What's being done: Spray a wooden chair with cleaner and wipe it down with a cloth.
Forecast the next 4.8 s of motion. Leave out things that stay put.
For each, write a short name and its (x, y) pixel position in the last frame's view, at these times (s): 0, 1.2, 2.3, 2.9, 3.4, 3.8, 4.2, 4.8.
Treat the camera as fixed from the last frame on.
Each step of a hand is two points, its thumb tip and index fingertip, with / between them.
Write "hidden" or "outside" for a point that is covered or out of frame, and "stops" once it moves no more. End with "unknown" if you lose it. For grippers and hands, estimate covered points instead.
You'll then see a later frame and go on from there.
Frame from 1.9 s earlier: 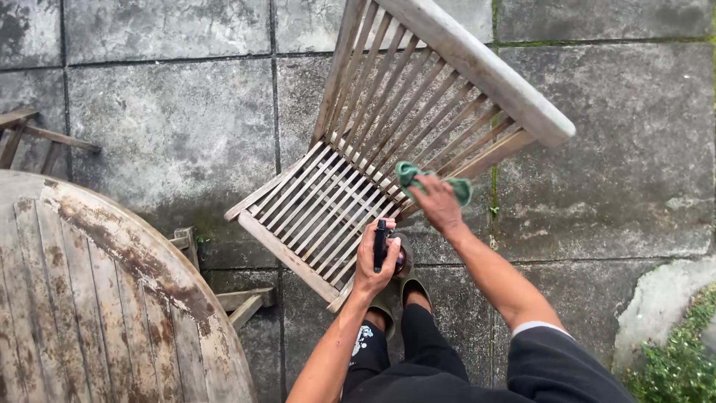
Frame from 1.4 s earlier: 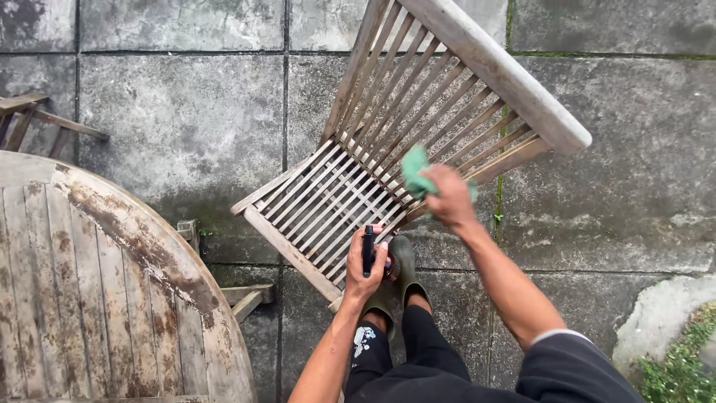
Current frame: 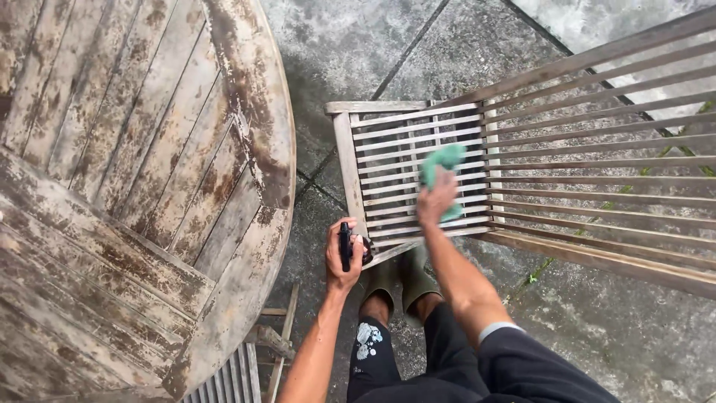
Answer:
brown spray bottle with black trigger: (352, 247) (345, 226) (336, 248) (353, 240) (345, 239) (340, 242) (351, 240) (353, 246)
green cleaning cloth: (442, 171) (471, 112) (363, 225) (462, 123) (374, 135) (395, 133) (463, 123) (499, 99)
left hand: (357, 238)/(352, 224) (350, 218)/(344, 205) (340, 240)/(334, 225) (356, 231)/(352, 218) (348, 232)/(345, 217) (344, 234)/(339, 219) (355, 232)/(351, 216) (358, 237)/(354, 222)
right hand: (425, 188)/(436, 167) (458, 136)/(468, 115) (373, 242)/(358, 231) (462, 147)/(464, 128) (378, 156)/(376, 122) (404, 151)/(390, 130) (450, 143)/(457, 112) (481, 139)/(488, 107)

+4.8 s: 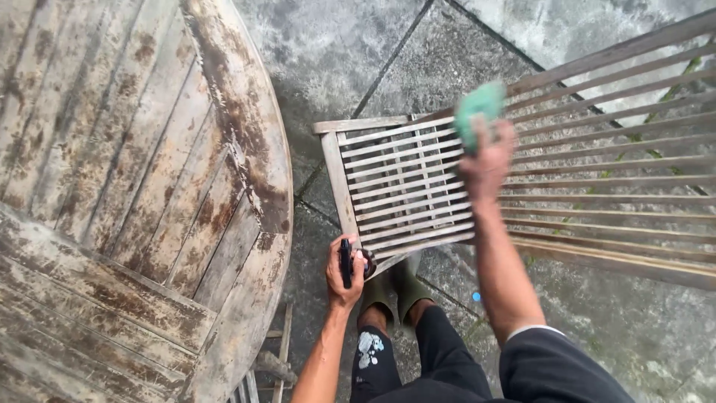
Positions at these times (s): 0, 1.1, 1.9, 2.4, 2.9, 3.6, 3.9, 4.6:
brown spray bottle with black trigger: (354, 264) (354, 261) (355, 277) (364, 278) (370, 275) (366, 291) (352, 308) (343, 322)
green cleaning cloth: (479, 113) (430, 148) (411, 178) (367, 208) (444, 180) (464, 196) (357, 234) (391, 233)
left hand: (358, 254)/(352, 240) (358, 254)/(353, 239) (358, 269)/(352, 254) (367, 270)/(362, 255) (372, 268)/(366, 253) (368, 285)/(362, 271) (354, 300)/(349, 287) (346, 316)/(340, 302)
right hand: (465, 150)/(469, 121) (425, 179)/(421, 150) (420, 205)/(411, 179) (375, 227)/(381, 202) (431, 205)/(439, 176) (455, 226)/(462, 198) (369, 259)/(358, 232) (396, 262)/(395, 234)

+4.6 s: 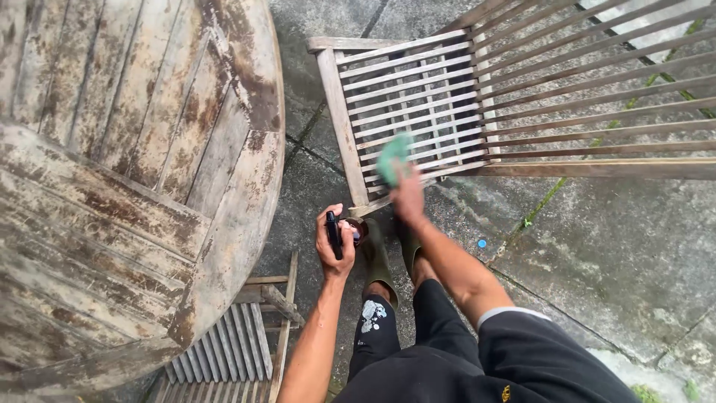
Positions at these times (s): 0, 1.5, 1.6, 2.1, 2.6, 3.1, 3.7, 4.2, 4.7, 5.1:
brown spray bottle with black trigger: (342, 233) (468, 244) (495, 254) outside outside outside outside outside outside outside
green cleaning cloth: (394, 160) (551, 174) (667, 188) outside outside outside outside outside outside outside
left hand: (345, 227)/(339, 212) (480, 233)/(484, 210) (519, 240)/(519, 214) outside outside outside outside outside outside outside
right hand: (399, 191)/(398, 160) (573, 209)/(562, 181) (685, 232)/(694, 202) outside outside outside outside outside outside outside

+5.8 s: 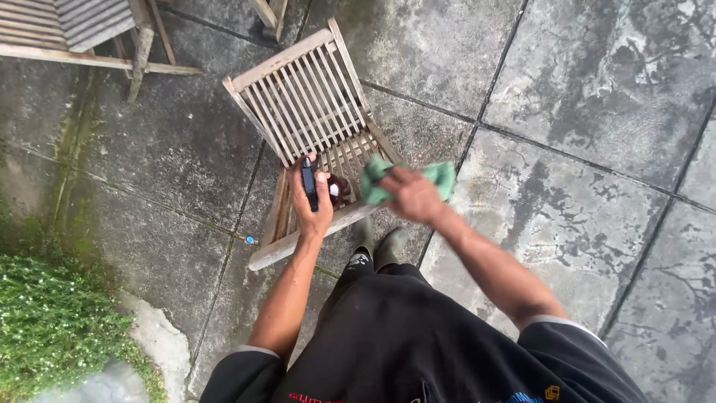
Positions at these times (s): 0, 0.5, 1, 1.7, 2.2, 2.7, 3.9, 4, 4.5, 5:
brown spray bottle with black trigger: (321, 187) (260, 197) (213, 239) (314, 200) (355, 180) (359, 174) (298, 212) (295, 217) (272, 225) (271, 229)
green cleaning cloth: (397, 179) (401, 174) (278, 234) (407, 164) (391, 156) (373, 134) (360, 141) (357, 147) (344, 188) (335, 161)
left hand: (319, 174)/(309, 156) (260, 183)/(247, 170) (213, 228)/(197, 216) (314, 198)/(297, 189) (353, 176)/(331, 176) (362, 181)/(339, 185) (295, 220)/(281, 235) (291, 222)/(277, 239) (268, 228)/(250, 248) (275, 236)/(257, 260)
right hand: (380, 204)/(376, 182) (395, 183)/(396, 163) (294, 243)/(276, 235) (414, 159)/(409, 155) (405, 141)/(393, 140) (379, 130)/(378, 129) (360, 144)/(356, 136) (357, 147)/(353, 139) (358, 187)/(344, 191) (343, 165)/(334, 161)

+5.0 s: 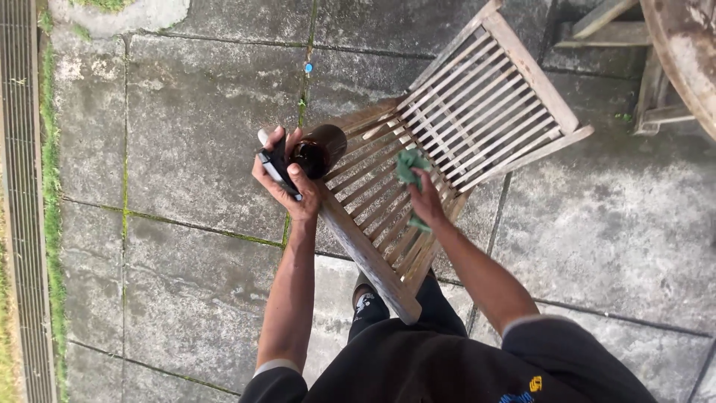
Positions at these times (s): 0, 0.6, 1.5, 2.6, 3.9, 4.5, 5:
brown spray bottle with black trigger: (304, 158) (297, 153) (259, 195) (295, 176) (289, 206) (277, 230) (285, 211)
green cleaning cloth: (412, 174) (395, 145) (375, 136) (365, 114) (349, 134) (379, 116) (340, 131)
left hand: (296, 170)/(263, 148) (293, 169)/(259, 144) (250, 232)/(217, 207) (295, 212)/(263, 193) (278, 247)/(248, 222) (269, 270)/(239, 241) (275, 251)/(245, 226)
right hand: (408, 185)/(411, 172) (397, 151)/(403, 142) (380, 137)/(376, 121) (366, 107)/(368, 97) (359, 142)/(364, 151) (387, 121)/(386, 112) (348, 147)/(346, 131)

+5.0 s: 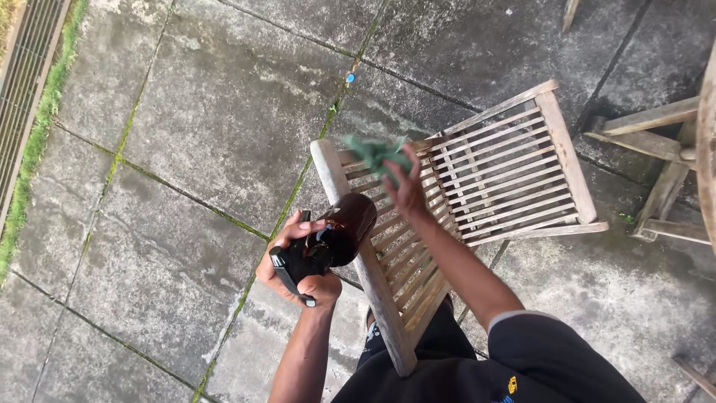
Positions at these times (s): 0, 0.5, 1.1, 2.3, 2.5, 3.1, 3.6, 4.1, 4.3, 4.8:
brown spray bottle with black trigger: (330, 241) (328, 249) (320, 261) (325, 248) (325, 245) (335, 248) (332, 243) (337, 247) (337, 247) (351, 269)
green cleaning cloth: (380, 158) (429, 150) (402, 154) (444, 165) (427, 181) (438, 183) (408, 213) (447, 194) (454, 194) (406, 255)
left hand: (312, 284)/(281, 243) (308, 297)/(277, 253) (298, 307)/(264, 262) (324, 240)/(277, 226) (324, 228)/(281, 211) (337, 234)/(293, 221) (335, 225)/(295, 205) (341, 229)/(301, 210) (343, 230)/(305, 208) (348, 254)/(316, 246)
right hand: (383, 176)/(385, 159) (426, 158)/(429, 156) (405, 176)/(410, 160) (438, 180)/(449, 175) (419, 192)/(427, 182) (433, 200)/(445, 188) (404, 240)/(414, 215) (440, 210)/(450, 196) (444, 211)/(455, 203) (414, 284)/(417, 264)

